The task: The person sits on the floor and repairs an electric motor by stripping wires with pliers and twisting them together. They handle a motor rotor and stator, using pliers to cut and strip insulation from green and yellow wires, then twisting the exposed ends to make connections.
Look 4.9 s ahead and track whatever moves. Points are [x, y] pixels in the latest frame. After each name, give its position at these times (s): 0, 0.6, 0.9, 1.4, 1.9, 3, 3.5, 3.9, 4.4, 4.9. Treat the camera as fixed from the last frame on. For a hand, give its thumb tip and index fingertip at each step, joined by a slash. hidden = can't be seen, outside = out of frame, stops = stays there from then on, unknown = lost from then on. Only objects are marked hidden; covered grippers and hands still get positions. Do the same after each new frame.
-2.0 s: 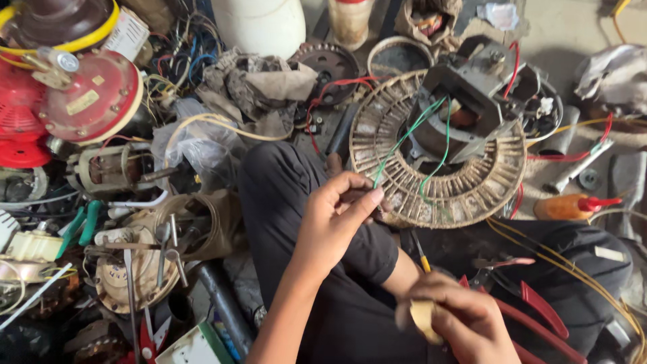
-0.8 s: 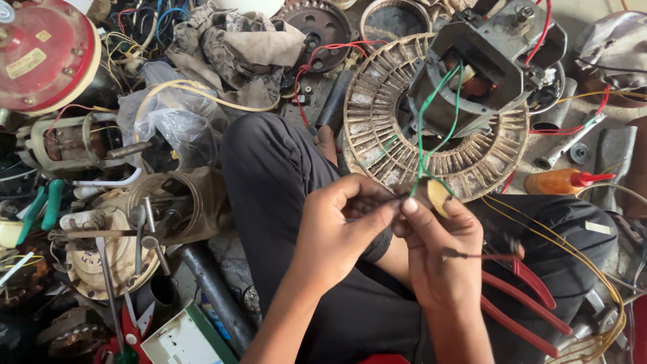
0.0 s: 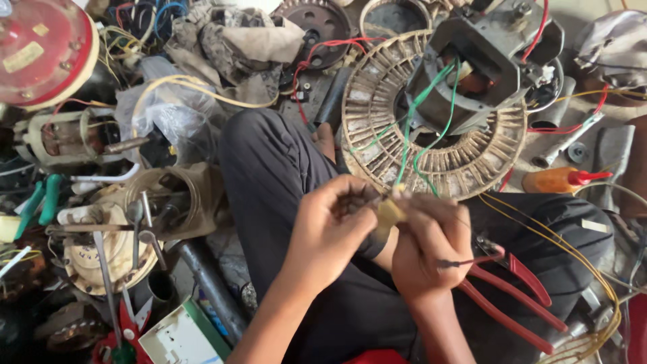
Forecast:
green motor lead wires: [406, 147] [392, 128] [424, 153] [434, 152] [427, 147] [448, 145] [411, 147] [398, 132] stops
left hand: [378, 208]/[379, 199] [371, 170]/[363, 145] [407, 197]/[411, 193] [423, 213]/[405, 192] [414, 199]/[384, 189] [431, 207]/[394, 191] [366, 199]/[376, 195] [367, 239]/[368, 243] [420, 268]/[416, 263] [466, 274]/[459, 275]
right hand: [403, 212]/[399, 200] [429, 213]/[424, 209] [446, 216]/[451, 209] [453, 214]/[461, 197] [466, 248]/[472, 227] [524, 281]/[524, 258] unknown

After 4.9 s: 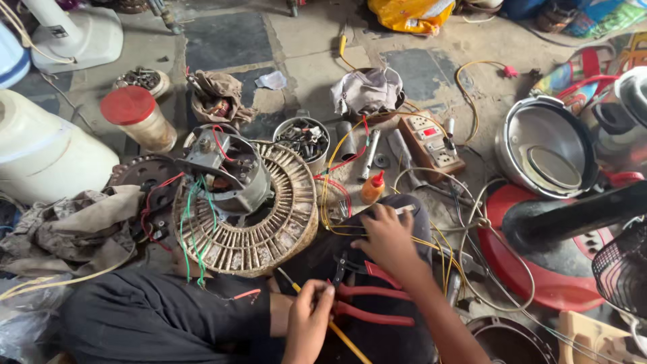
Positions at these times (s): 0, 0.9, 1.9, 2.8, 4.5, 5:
yellow twin test cable: [425, 243] [383, 284] [327, 199] [364, 224] [399, 229] [382, 220]
left hand: [333, 290]/[333, 294] [317, 253]/[332, 257] [338, 204]/[347, 205] [336, 248]/[358, 234] unknown
right hand: [355, 245]/[362, 216] [431, 261]/[432, 271] [337, 321]/[334, 306] [379, 196]/[376, 191] [450, 143]/[459, 139] [441, 149]/[449, 143]

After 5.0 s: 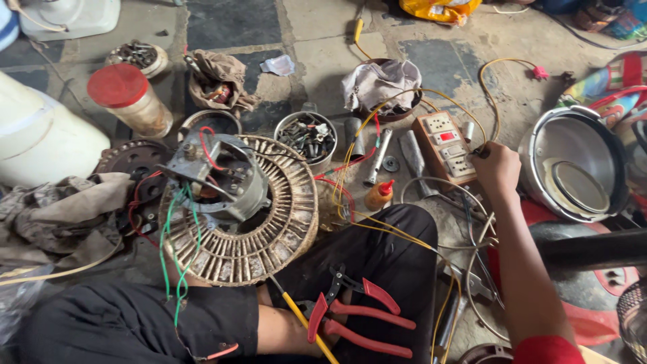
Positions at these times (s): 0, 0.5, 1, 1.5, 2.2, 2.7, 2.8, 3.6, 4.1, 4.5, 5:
yellow twin test cable: [396, 233] [137, 363] outside outside outside outside outside outside [227, 324] [234, 316] [241, 310]
left hand: [144, 360]/[154, 354] outside outside outside outside outside outside [182, 352]/outside [210, 345]/[202, 354] [231, 332]/[225, 342] [238, 324]/[230, 336]
right hand: [467, 158]/[478, 152] [458, 160]/[472, 153] outside/[302, 355] outside [434, 266]/[434, 257] [418, 262]/[412, 253] [436, 251]/[428, 244] [482, 206]/[477, 218] [408, 211]/[404, 203] [409, 169]/[408, 157] [404, 170]/[402, 157]

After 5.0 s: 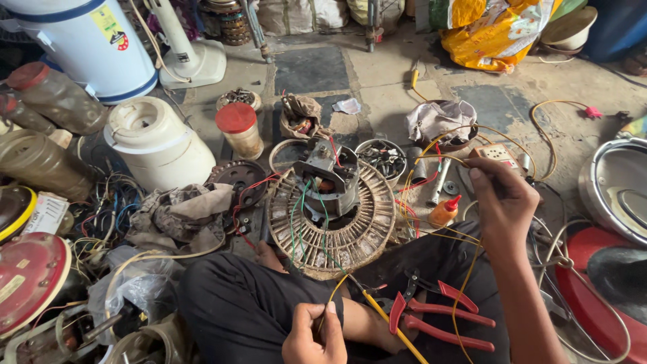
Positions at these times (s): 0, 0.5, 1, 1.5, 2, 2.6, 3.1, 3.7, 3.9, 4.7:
yellow twin test cable: [339, 286] [338, 287] [338, 288] [336, 288] [336, 302] outside outside outside outside [321, 302]
left hand: [329, 305]/[323, 315] [330, 306]/[324, 315] [330, 306]/[324, 316] [328, 306]/[324, 316] [329, 318]/[324, 329] [328, 330]/[320, 347] [301, 321]/[297, 334] [306, 323]/[300, 334] [306, 323]/[300, 334] [315, 320]/[308, 333]
right hand: [474, 172]/[472, 162] [473, 173]/[471, 163] [473, 173]/[471, 164] [477, 172]/[473, 165] [485, 206]/[468, 212] [418, 303]/[411, 300] [446, 285]/[437, 290] [499, 249]/[487, 261] [497, 240]/[485, 251] [434, 195]/[435, 191]

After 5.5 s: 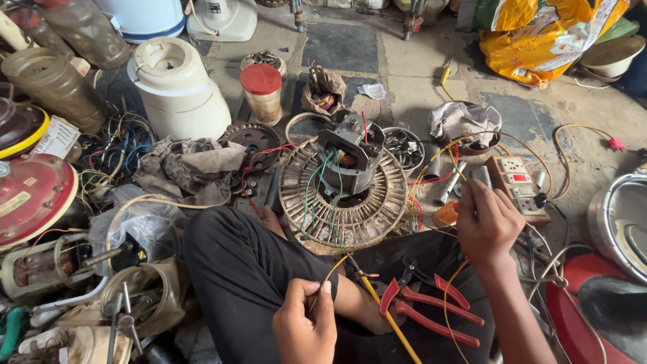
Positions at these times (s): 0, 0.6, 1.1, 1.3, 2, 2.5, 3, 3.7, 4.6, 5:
yellow twin test cable: [336, 267] outside [365, 359] [364, 354] [362, 352] stops
left hand: [325, 284]/[316, 295] [303, 290]/[297, 303] [297, 276]/[292, 287] [297, 269]/[292, 278] [290, 267]/[288, 275] [282, 265]/[280, 275] [281, 261]/[281, 271] [283, 261]/[282, 271] [282, 263]/[281, 273] [284, 269]/[283, 280]
right hand: [467, 185]/[470, 181] [476, 185]/[474, 184] [477, 189]/[473, 180] [476, 185]/[473, 179] [477, 183]/[474, 179] [479, 187]/[475, 183] [469, 218]/[462, 215] [423, 238]/[408, 228] stops

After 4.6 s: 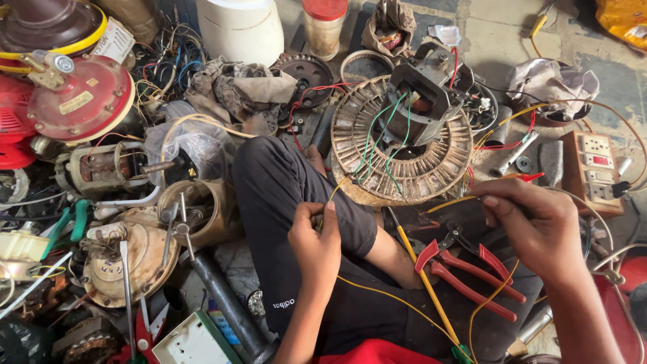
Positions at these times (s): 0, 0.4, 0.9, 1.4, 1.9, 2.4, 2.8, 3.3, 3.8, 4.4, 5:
yellow twin test cable: [394, 296] [399, 298] [401, 304] [401, 304] [407, 307] [423, 318] [419, 318] [395, 219] [398, 224] [434, 322] [433, 322]
left hand: [330, 203]/[328, 212] [333, 209]/[330, 220] [342, 212]/[339, 217] [341, 211]/[337, 216] [347, 219]/[342, 230] [379, 235]/[368, 244] [383, 236]/[372, 246] [376, 237]/[366, 244] [376, 241]/[367, 250] [393, 238]/[383, 246] [391, 236]/[382, 245]
right hand: [490, 200]/[478, 186] [492, 200]/[479, 185] [491, 200]/[480, 187] [492, 201]/[482, 188] [503, 197]/[494, 186] [542, 187]/[532, 179] [568, 172]/[559, 166] [621, 110]/[607, 108] [619, 100]/[605, 99] stops

